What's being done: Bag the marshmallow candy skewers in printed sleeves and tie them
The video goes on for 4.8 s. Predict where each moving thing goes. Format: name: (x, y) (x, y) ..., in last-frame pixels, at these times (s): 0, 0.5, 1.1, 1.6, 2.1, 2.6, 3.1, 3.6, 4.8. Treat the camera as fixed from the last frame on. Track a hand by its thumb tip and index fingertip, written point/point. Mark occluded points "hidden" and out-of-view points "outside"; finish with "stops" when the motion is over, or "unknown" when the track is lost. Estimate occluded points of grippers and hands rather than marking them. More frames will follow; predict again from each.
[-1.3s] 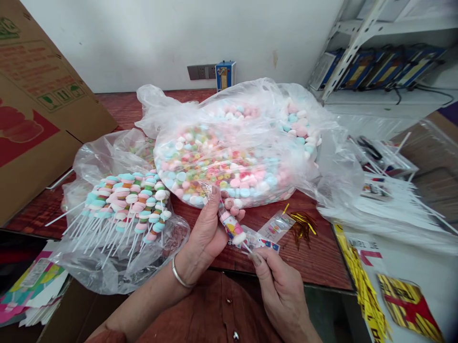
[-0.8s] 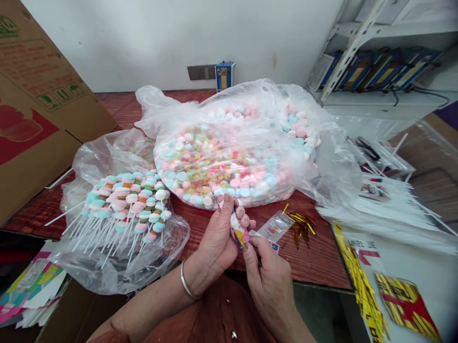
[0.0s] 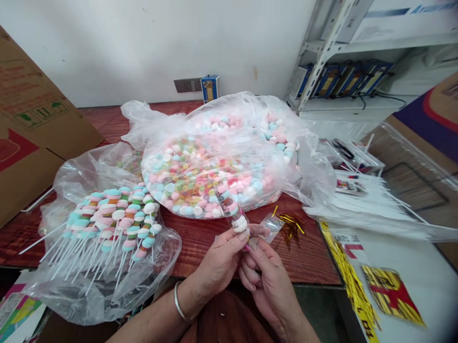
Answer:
pastel marshmallow skewer: (233, 212) (238, 220) (248, 222) (219, 219) (246, 240) (268, 227) (273, 224) (271, 216) (284, 298)
clear printed candy sleeve: (233, 210) (237, 218) (248, 221) (220, 221) (247, 240) (268, 227) (275, 223) (272, 215) (284, 298)
gold twist tie: hidden hidden hidden hidden (294, 235) (256, 231) (251, 233) (253, 231) (261, 273)
left hand: (251, 233)/(265, 230) (257, 246)/(264, 244) (261, 244)/(260, 248) (226, 236)/(225, 233) (225, 241)/(230, 243) (246, 240)/(254, 237) (249, 233)/(254, 233) (251, 232)/(257, 229) (256, 258)/(281, 268)
right hand: (249, 242)/(246, 249) (256, 245)/(252, 256) (257, 248)/(250, 257) (280, 244)/(284, 252) (296, 237)/(292, 245) (257, 244)/(252, 236) (257, 241)/(257, 242) (260, 234)/(256, 243) (268, 263)/(271, 277)

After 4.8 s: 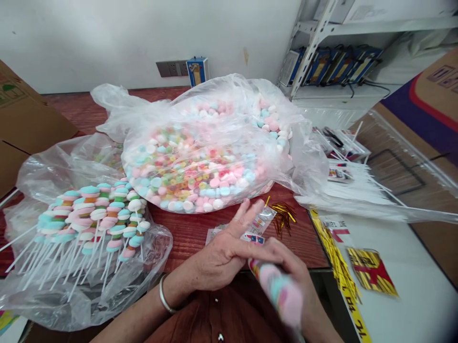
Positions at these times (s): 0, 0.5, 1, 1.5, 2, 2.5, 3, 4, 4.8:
pastel marshmallow skewer: (278, 289) (146, 236) hidden hidden hidden hidden hidden hidden hidden
clear printed candy sleeve: (278, 289) (146, 242) hidden hidden hidden hidden hidden hidden hidden
gold twist tie: (255, 266) (148, 278) hidden hidden hidden hidden hidden hidden hidden
clear printed candy sleeve: (236, 235) (236, 235) (236, 235) (235, 241) (235, 224) (225, 228) (231, 227) (156, 249) (98, 241)
left hand: (249, 251)/(275, 259) (128, 242)/(149, 228) unknown
right hand: (262, 256)/(265, 269) (228, 259)/(224, 255) (254, 238)/(254, 239) (256, 229)/(253, 234) (258, 232)/(263, 217) (253, 229)/(257, 248) (247, 229)/(251, 246) unknown

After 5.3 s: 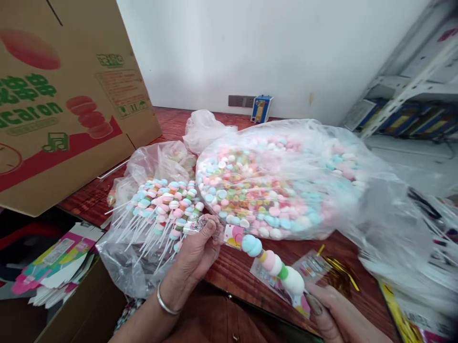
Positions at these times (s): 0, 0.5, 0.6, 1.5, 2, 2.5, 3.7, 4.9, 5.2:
pastel marshmallow skewer with blue top: (237, 226) (266, 264) (270, 269) (271, 261) (269, 254) (269, 249) (268, 231) (285, 253) (255, 239)
clear printed candy sleeve: (217, 231) (241, 235) (244, 235) (253, 228) (261, 231) (262, 225) (266, 227) (284, 250) (255, 239)
left hand: (214, 220)/(212, 226) (251, 221)/(248, 224) (255, 220)/(250, 223) (266, 219)/(262, 224) (273, 224)/(271, 235) (267, 224)/(274, 243) (293, 247)/(292, 257) (303, 295)/(307, 294) (263, 264)/(264, 263)

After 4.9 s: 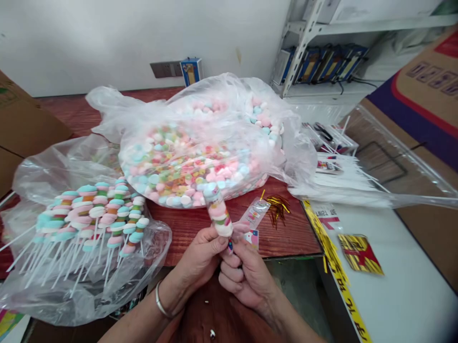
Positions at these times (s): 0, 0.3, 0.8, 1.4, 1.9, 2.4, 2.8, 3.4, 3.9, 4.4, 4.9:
pastel marshmallow skewer with blue top: (218, 212) (193, 211) (214, 229) (231, 217) (216, 212) (213, 212) (241, 227) (249, 210) (244, 196) (248, 195) (234, 253)
clear printed candy sleeve: (218, 209) (193, 211) (216, 228) (231, 216) (216, 211) (213, 211) (242, 227) (251, 209) (245, 194) (249, 194) (233, 255)
gold twist tie: hidden hidden hidden hidden hidden hidden (264, 221) (233, 218) (235, 214) (237, 214) (247, 216)
clear printed candy sleeve: (253, 214) (253, 214) (253, 214) (244, 215) (236, 205) (236, 205) (236, 205) (236, 205) hidden hidden hidden
left hand: (231, 239)/(240, 236) (204, 229)/(208, 227) (206, 239)/(207, 246) (232, 234)/(237, 232) (219, 225)/(222, 225) (214, 226)/(217, 228) (216, 230)/(227, 234) (229, 219)/(235, 217) (236, 212)/(238, 213) (235, 214)/(242, 210) (230, 234)/(247, 249)
right hand: (229, 234)/(227, 250) (247, 238)/(244, 236) (270, 216)/(270, 214) (253, 197)/(250, 202) (283, 213)/(280, 214) (255, 215)/(255, 219) (263, 220)/(261, 228) (237, 223)/(236, 232) (240, 215)/(239, 217) (241, 218)/(236, 217) (248, 231)/(250, 243)

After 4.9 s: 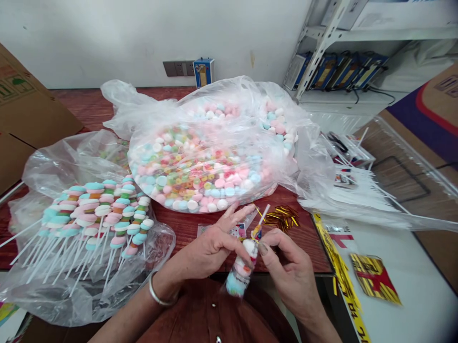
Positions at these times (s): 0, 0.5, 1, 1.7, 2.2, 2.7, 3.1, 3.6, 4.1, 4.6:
pastel marshmallow skewer with blue top: (242, 268) (244, 224) (251, 216) (227, 208) (248, 208) (246, 208) (249, 213) (248, 206) (261, 215) (244, 199)
clear printed candy sleeve: (241, 270) (244, 223) (253, 217) (227, 208) (248, 207) (247, 206) (250, 212) (250, 203) (262, 215) (244, 197)
gold twist tie: (258, 229) (255, 225) (267, 214) (246, 228) (231, 225) (229, 225) (233, 226) (234, 225) (236, 226) (231, 223)
left hand: (238, 246)/(256, 265) (238, 231)/(248, 227) (247, 224)/(258, 208) (250, 237)/(240, 212) (241, 225)/(244, 231) (231, 218)/(228, 224) (229, 228)/(233, 229) (232, 219)/(231, 222) (231, 231)/(240, 225) (233, 221)/(238, 220)
right hand: (259, 245)/(260, 259) (268, 231)/(266, 239) (274, 210)/(270, 211) (252, 219)/(247, 225) (241, 223)/(235, 224) (244, 225)/(240, 219) (238, 228)/(236, 222) (238, 225)/(237, 234) (239, 230)/(237, 228) (234, 227)/(233, 233)

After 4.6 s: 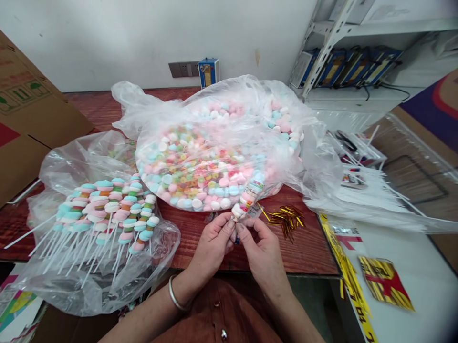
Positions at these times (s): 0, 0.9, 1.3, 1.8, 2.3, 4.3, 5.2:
pastel marshmallow skewer with blue top: (248, 198) (253, 205) (250, 212) (249, 197) (253, 205) hidden hidden
clear printed candy sleeve: (248, 196) (254, 204) (251, 211) (250, 195) (254, 204) hidden hidden
gold twist tie: (235, 221) (238, 222) (237, 231) (243, 226) (240, 226) hidden hidden
clear printed candy sleeve: hidden hidden hidden hidden hidden (242, 226) (218, 227)
left hand: (237, 220)/(241, 219) (237, 224)/(245, 216) (242, 229)/(237, 241) (241, 220)/(237, 231) (236, 226)/(241, 229) (207, 301)/(216, 277) (222, 219)/(221, 224)
right hand: (238, 225)/(237, 231) (243, 226)/(242, 233) (246, 232)/(244, 242) (249, 229)/(246, 237) (247, 228)/(244, 236) (252, 226)/(247, 224) (248, 230)/(247, 251)

